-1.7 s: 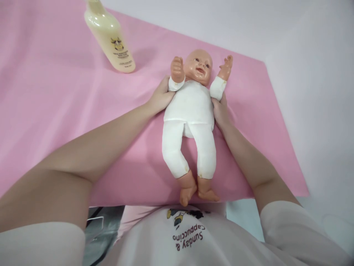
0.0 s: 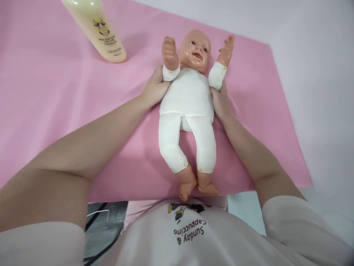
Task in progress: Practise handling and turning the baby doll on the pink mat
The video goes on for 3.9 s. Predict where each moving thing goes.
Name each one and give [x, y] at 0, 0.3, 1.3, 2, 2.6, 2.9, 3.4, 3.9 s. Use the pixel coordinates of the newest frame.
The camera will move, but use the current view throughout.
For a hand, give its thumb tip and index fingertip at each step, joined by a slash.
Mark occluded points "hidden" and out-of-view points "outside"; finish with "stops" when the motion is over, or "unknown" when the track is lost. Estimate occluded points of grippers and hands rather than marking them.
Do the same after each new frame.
left hand: [179, 82]/[174, 68] [179, 82]/[173, 68] [180, 82]/[174, 68] [179, 82]/[173, 68] [179, 83]/[173, 68] [180, 83]/[174, 68] [180, 80]/[175, 69] [170, 61]/[164, 55]

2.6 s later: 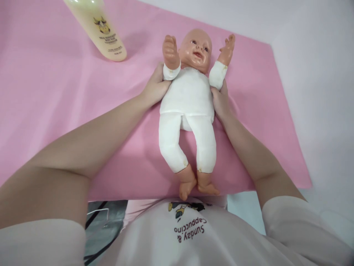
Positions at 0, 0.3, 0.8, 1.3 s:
left hand: [179, 82]/[174, 67] [181, 83]/[175, 67] [181, 80]/[176, 68] [170, 60]/[165, 54]

